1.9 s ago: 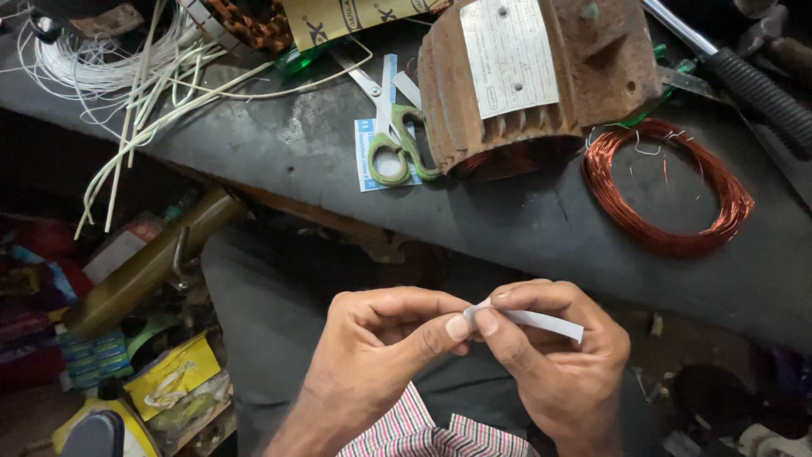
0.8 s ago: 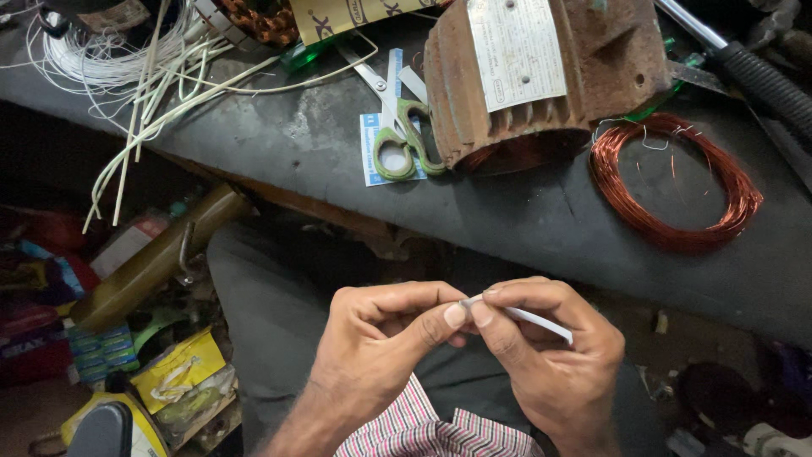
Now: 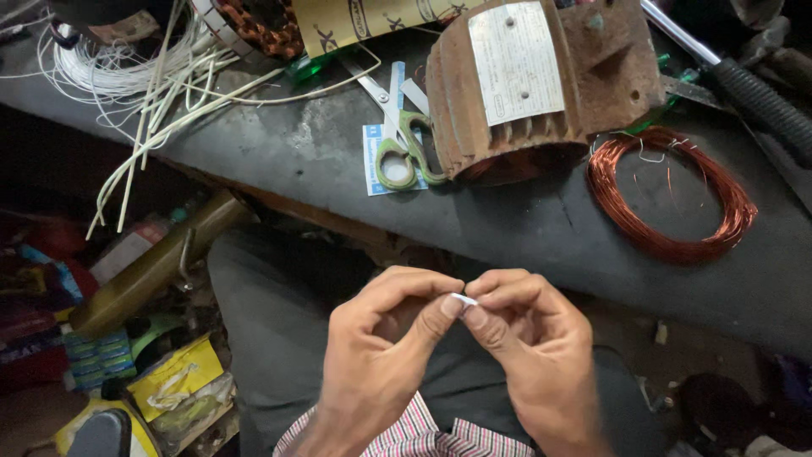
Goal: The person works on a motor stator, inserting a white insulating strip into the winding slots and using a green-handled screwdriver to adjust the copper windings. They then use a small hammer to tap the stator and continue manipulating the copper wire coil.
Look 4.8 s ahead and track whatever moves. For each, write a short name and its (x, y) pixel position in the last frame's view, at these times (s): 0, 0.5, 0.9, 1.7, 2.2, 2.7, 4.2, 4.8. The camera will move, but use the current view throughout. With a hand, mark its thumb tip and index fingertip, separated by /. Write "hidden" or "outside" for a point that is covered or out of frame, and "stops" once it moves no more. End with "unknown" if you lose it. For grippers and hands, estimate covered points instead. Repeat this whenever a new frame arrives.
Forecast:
white insulating strip: (464, 300) (448, 351) (439, 366) (593, 193) (546, 179) (548, 177) hidden (572, 194)
left hand: (456, 306)/(458, 290) (444, 329)/(441, 313) (435, 331)/(437, 325) (595, 258)/(620, 234) (557, 240)/(572, 214) (572, 231)/(580, 207) (567, 198)/(565, 190) (591, 176)/(587, 169)
right hand: (476, 312)/(485, 305) (468, 332)/(468, 319) (458, 332)/(457, 319) (714, 279)/(730, 258) (621, 220)/(644, 187) (681, 204)/(704, 169) outside outside

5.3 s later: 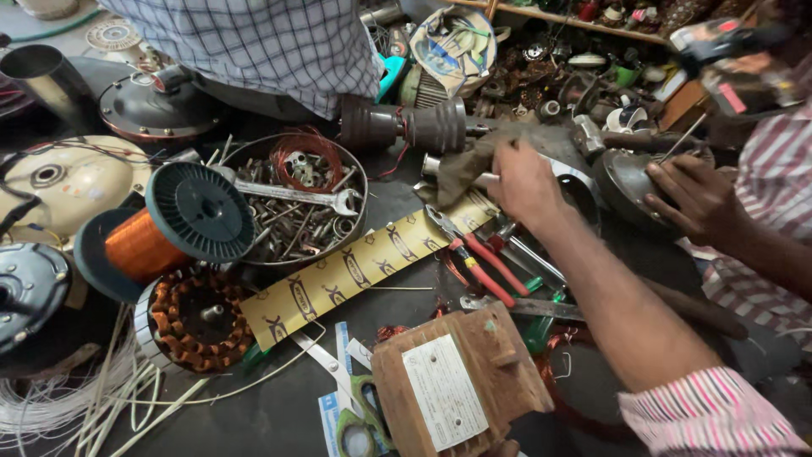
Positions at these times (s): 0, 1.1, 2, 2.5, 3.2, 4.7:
white insulating strip: hidden outside (508, 450) outside outside outside
left hand: (534, 435)/(530, 435) (538, 442)/(533, 451) outside outside outside outside
right hand: (487, 186)/(497, 164) (478, 226)/(486, 210) (501, 234)/(505, 243) outside outside outside

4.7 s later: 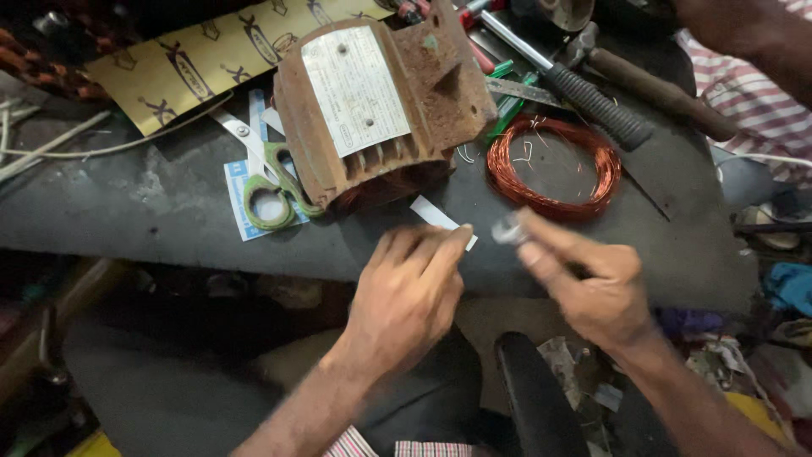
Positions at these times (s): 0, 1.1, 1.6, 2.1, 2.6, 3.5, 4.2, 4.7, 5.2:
white insulating strip: (441, 221) (497, 221) (488, 206) (489, 203) (485, 205) (483, 207) (475, 194) (454, 273) (399, 329)
small steel open-end wrench: (527, 241) (550, 204) (533, 207) (532, 216) (535, 261) (538, 256) (577, 203) (503, 55) (503, 55)
left hand: (453, 275)/(465, 227) (506, 250)/(499, 215) (507, 253)/(507, 235) (507, 270)/(506, 248) (480, 283)/(495, 241) (479, 286)/(496, 233) (467, 259)/(512, 224) (443, 276)/(440, 260) (385, 333)/(388, 317)
right hand: (525, 254)/(522, 216) (556, 218)/(565, 187) (553, 227)/(567, 191) (551, 224)/(558, 195) (527, 258)/(527, 222) (531, 264)/(530, 227) (581, 212)/(583, 186) (474, 295)/(470, 247) (405, 347)/(405, 314)

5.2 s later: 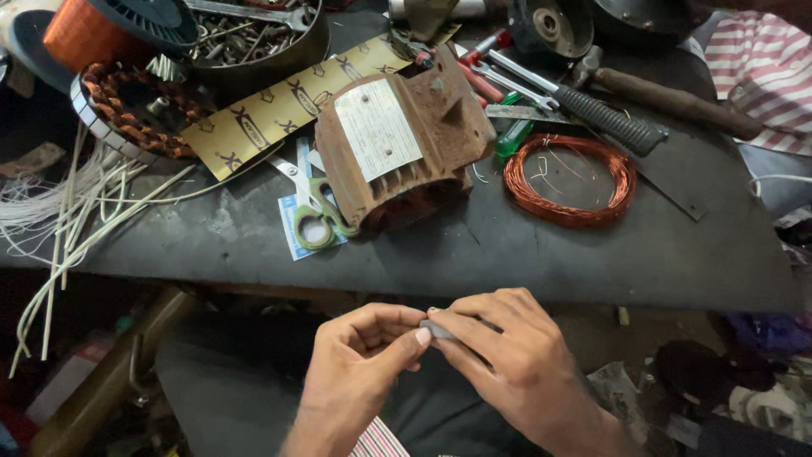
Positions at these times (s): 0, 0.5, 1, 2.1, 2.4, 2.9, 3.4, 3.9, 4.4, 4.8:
white insulating strip: (436, 330) (446, 321) (496, 327) (553, 204) (515, 231) (460, 249) (456, 252) (452, 254) (460, 254) (468, 254)
rusty motor stator housing: (396, 140) (396, 140) (396, 140) (412, 147) (400, 167) (398, 155) stops
left hand: (425, 335)/(427, 322) (435, 344)/(438, 311) (442, 340)/(455, 323) (420, 122)/(380, 74) (419, 207)/(359, 145) (428, 167)/(364, 130) (438, 186)/(363, 148) stops
right hand: (442, 344)/(440, 313) (458, 335)/(451, 310) (469, 343)/(461, 312) (552, 213)/(567, 202) (520, 240)/(530, 229) (436, 235)/(436, 219) (423, 235)/(427, 217) (424, 230)/(433, 220) (426, 224)/(440, 224) (423, 227)/(433, 223)

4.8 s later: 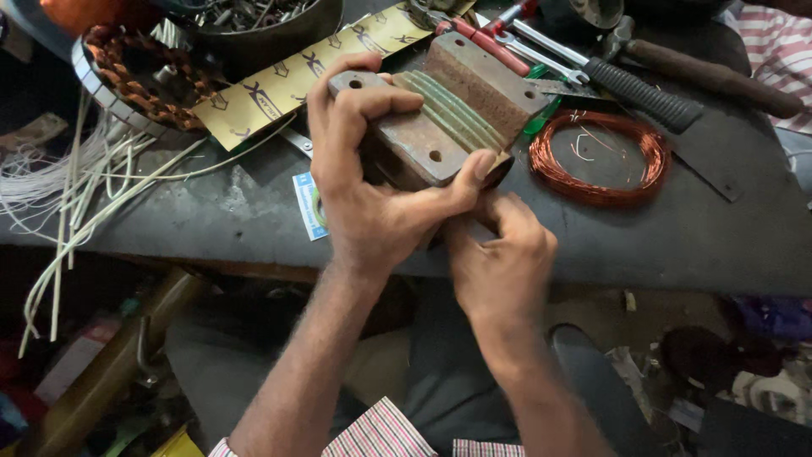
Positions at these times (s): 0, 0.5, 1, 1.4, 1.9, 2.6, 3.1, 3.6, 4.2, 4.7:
white insulating strip: (507, 231) (519, 231) (530, 212) (558, 236) (556, 244) (493, 228) (488, 232) (488, 228) (486, 239) (483, 247)
rusty motor stator housing: (435, 123) (455, 124) (444, 113) (443, 111) (443, 113) (459, 123) (440, 131) (442, 129) (451, 122) (446, 132)
left hand: (486, 160)/(405, 111) (496, 177)/(481, 148) (502, 231)/(521, 215) (503, 244)/(510, 238) (497, 254)/(499, 239) (486, 114)/(496, 101) (473, 129)/(485, 109) (476, 128)/(488, 110) (502, 122)/(497, 113) (501, 133)/(488, 127)
right hand: (456, 203)/(467, 199) (498, 235)/(516, 199) (528, 236)/(529, 203) (525, 248)/(526, 211) (515, 253)/(523, 217) (461, 214)/(461, 191) (457, 215)/(457, 190) (456, 208)/(468, 193) (450, 214)/(463, 199) (443, 222)/(457, 217)

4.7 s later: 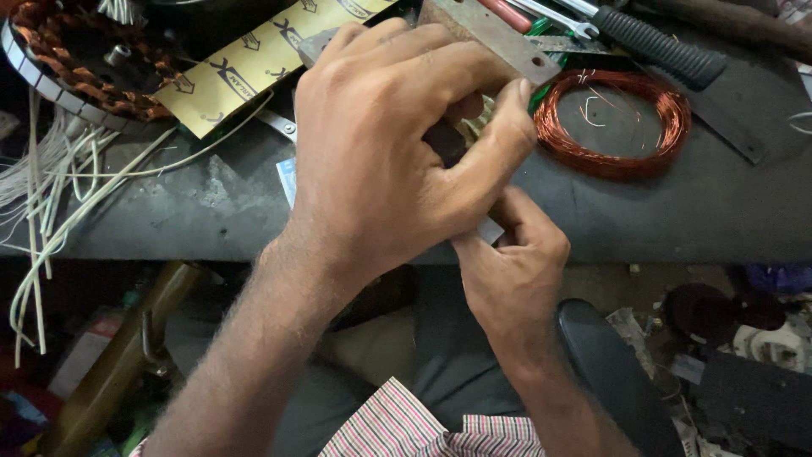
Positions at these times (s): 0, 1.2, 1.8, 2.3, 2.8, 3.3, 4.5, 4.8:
white insulating strip: (490, 231) (539, 219) (548, 223) (531, 241) (574, 182) (572, 191) (506, 222) (487, 223)
rusty motor stator housing: (444, 108) (452, 55) (460, 55) (451, 63) (455, 66) (455, 64) (485, 107) (468, 117)
left hand: (511, 108)/(495, 101) (501, 141)/(524, 103) (525, 174)/(554, 119) (533, 228)/(541, 210) (544, 193)/(558, 160) (553, 218)/(578, 173) (511, 62)/(514, 52) (522, 76)/(528, 59)
right hand: (445, 206)/(460, 199) (521, 222)/(551, 177) (552, 213)/(557, 197) (507, 239)/(570, 97) (557, 207)/(597, 152) (577, 220)/(593, 182) (469, 203)/(468, 178) (460, 203)/(462, 180)

